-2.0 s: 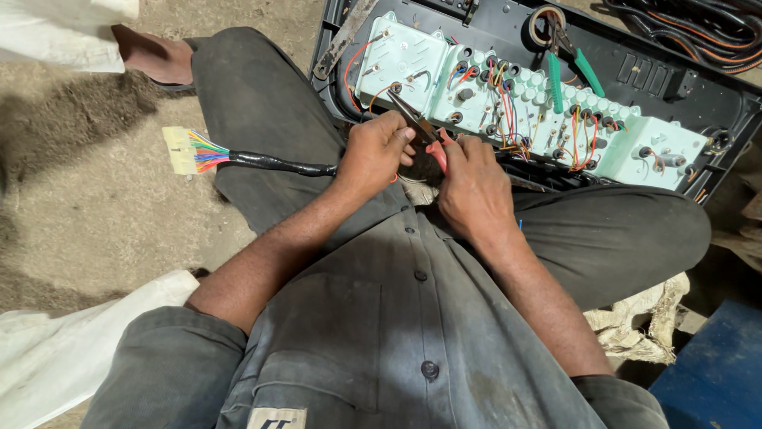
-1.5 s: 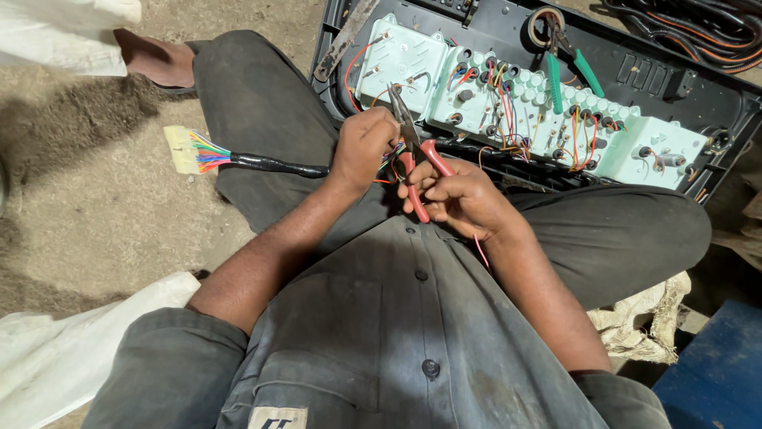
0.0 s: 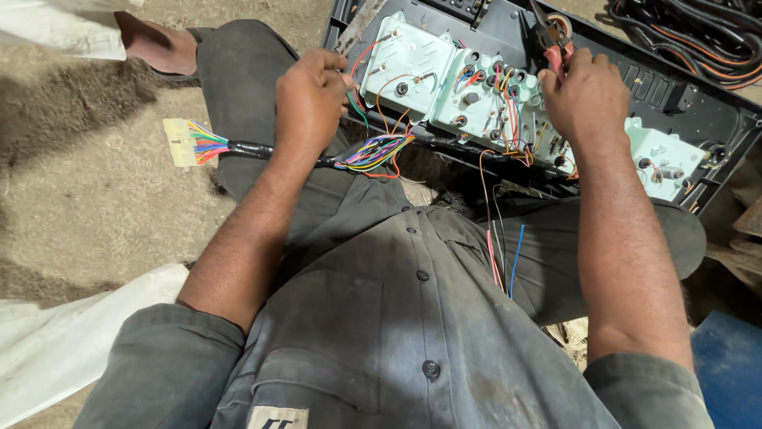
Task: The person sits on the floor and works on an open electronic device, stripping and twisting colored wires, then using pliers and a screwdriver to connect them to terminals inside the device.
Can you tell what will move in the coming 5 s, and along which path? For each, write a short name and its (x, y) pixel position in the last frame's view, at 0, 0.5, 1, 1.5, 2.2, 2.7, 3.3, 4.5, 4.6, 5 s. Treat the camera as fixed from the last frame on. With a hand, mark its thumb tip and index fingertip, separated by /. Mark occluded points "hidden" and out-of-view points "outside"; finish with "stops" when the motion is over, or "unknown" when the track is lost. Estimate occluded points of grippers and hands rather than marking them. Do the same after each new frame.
red-handled needle-nose pliers: (552, 45) (551, 41) (602, 33) (450, 66) (429, 56) (426, 52) (414, 46) (487, 32) (478, 39) (516, 38)
thin red wire: (355, 67) (366, 50) (383, 33) (403, 16) (407, 38) hidden hidden hidden hidden (368, 40)
left hand: (346, 79)/(342, 65) (349, 78)/(361, 73) (388, 31)/(385, 25) (402, 23)/(412, 24) (414, 35)/(417, 39) (411, 41)/(409, 49) (400, 20)/(395, 38) (391, 12)/(399, 2) (392, 10)/(400, 2) outside/(385, 5)
right hand: (542, 74)/(577, 65) (543, 67)/(572, 62) (549, 80)/(558, 75) (452, 117)/(459, 94) (439, 83)/(454, 80) (435, 79)/(450, 72) (430, 100)/(414, 97) (472, 100)/(461, 77) (466, 104)/(454, 84) (502, 103)/(492, 81)

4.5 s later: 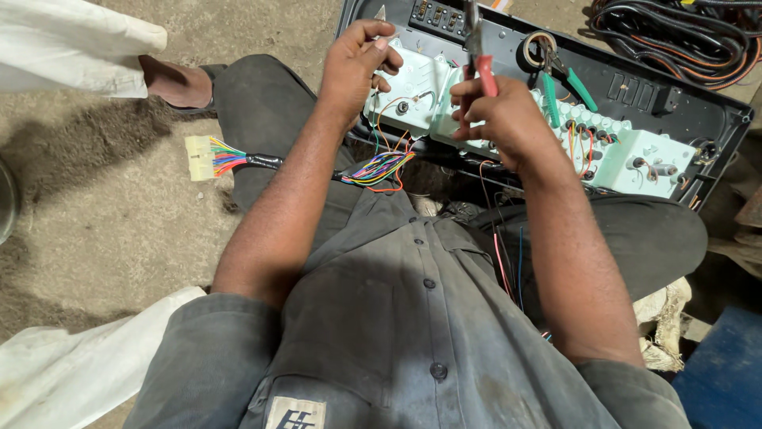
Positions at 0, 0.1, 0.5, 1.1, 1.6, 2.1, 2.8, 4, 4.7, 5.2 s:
red-handled needle-nose pliers: (477, 50) (469, 57) (505, 54) (418, 68) (431, 53) (494, 48) (430, 77) (420, 63) (410, 51) (395, 52)
thin red wire: hidden hidden (366, 65) hidden hidden hidden (386, 36) hidden hidden hidden
left hand: (386, 38)/(393, 29) (387, 37)/(394, 29) (378, 28)/(380, 33) (400, 54)/(402, 57) (370, 27)/(375, 42) (379, 30)/(383, 27) (388, 40)/(400, 35) (399, 49)/(405, 48) (396, 37)/(396, 48) (378, 26)/(378, 42)
right hand: (468, 113)/(456, 93) (462, 117)/(450, 100) (497, 114)/(485, 94) (431, 119)/(432, 106) (447, 113)/(428, 94) (502, 107)/(492, 76) (445, 113)/(444, 86) (423, 103)/(438, 79) (424, 87)/(421, 86) (410, 86)/(382, 75)

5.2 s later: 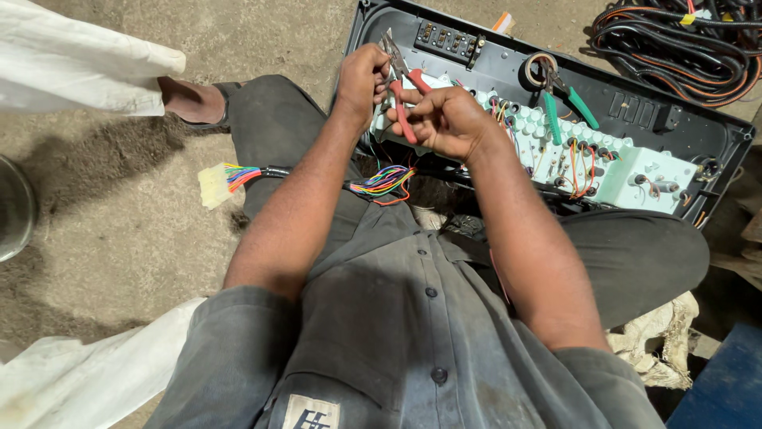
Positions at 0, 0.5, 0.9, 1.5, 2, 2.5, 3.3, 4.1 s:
red-handled needle-nose pliers: (400, 72) (425, 56) (550, 43) (525, 111) (445, 165) (452, 156) stops
multicolored wire harness with connector: (383, 182) (383, 182) (383, 182) (396, 175) (391, 190) (393, 190) (385, 202) (378, 206)
left hand: (384, 46)/(384, 62) (411, 54)/(377, 56) (362, 31)/(369, 28) (401, 188)/(388, 160) (381, 203)/(374, 189) (386, 207)/(378, 194) (400, 188)/(401, 173) (403, 182)/(412, 178)
right hand: (415, 103)/(388, 93) (415, 98)/(401, 79) (525, 102)/(517, 73) (515, 162)/(507, 142) (430, 200)/(425, 190) (426, 187)/(428, 183) (428, 196)/(426, 183) (430, 198)/(425, 184)

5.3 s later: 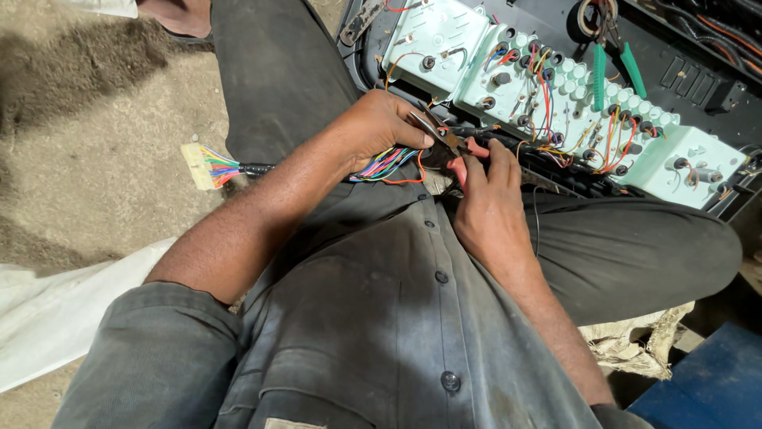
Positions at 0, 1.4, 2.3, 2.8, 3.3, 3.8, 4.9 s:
left hand: (428, 143)/(437, 131) (435, 135)/(438, 128) (439, 128)/(438, 126) (440, 128)/(441, 129) (441, 127)/(440, 128) (440, 131)/(436, 129) (435, 130)/(434, 127)
right hand: (467, 179)/(468, 149) (474, 167)/(474, 146) (484, 177)/(480, 158) (481, 177)/(475, 160) (479, 188)/(459, 171) (464, 186)/(462, 159) (468, 201)/(465, 158)

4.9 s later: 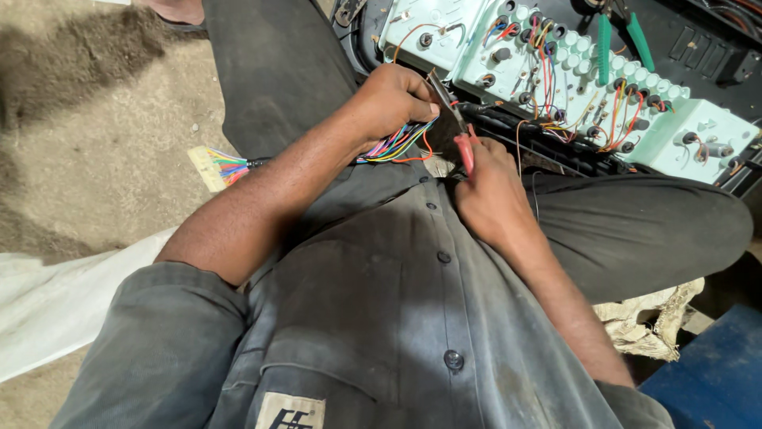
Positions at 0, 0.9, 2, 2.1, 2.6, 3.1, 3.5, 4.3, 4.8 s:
right hand: (470, 185)/(466, 141) (473, 156)/(475, 138) (471, 162)/(473, 133) (482, 170)/(478, 132) (474, 164)/(473, 130) (469, 154)/(474, 130) (469, 150)/(478, 135) (469, 168)/(469, 135) (466, 146)/(478, 136)

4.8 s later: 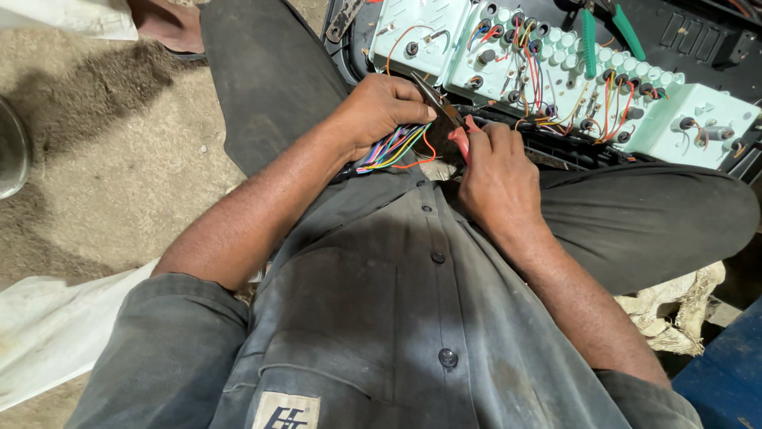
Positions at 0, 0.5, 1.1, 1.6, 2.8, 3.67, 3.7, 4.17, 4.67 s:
red-handled needle-nose pliers: (456, 122) (455, 116) (509, 88) (530, 15) outside stops
multicolored wire harness with connector: (392, 149) (391, 147) (387, 142) (375, 136) (377, 136) (382, 130) stops
left hand: (432, 117)/(430, 117) (429, 105)/(427, 114) (425, 109)/(429, 108) (408, 115)/(417, 105) (369, 58)/(374, 52) (375, 18)/(381, 19) (376, 16)/(379, 17) (366, 16)/outside (370, 38)/(368, 28)
right hand: (464, 148)/(475, 137) (475, 161)/(462, 145) (506, 145)/(492, 127) (523, 52)/(546, 33) (411, 120)/(399, 135) (440, 128)/(443, 126) (448, 124)/(452, 120) (449, 60)/(462, 44) (469, 50)/(466, 45)

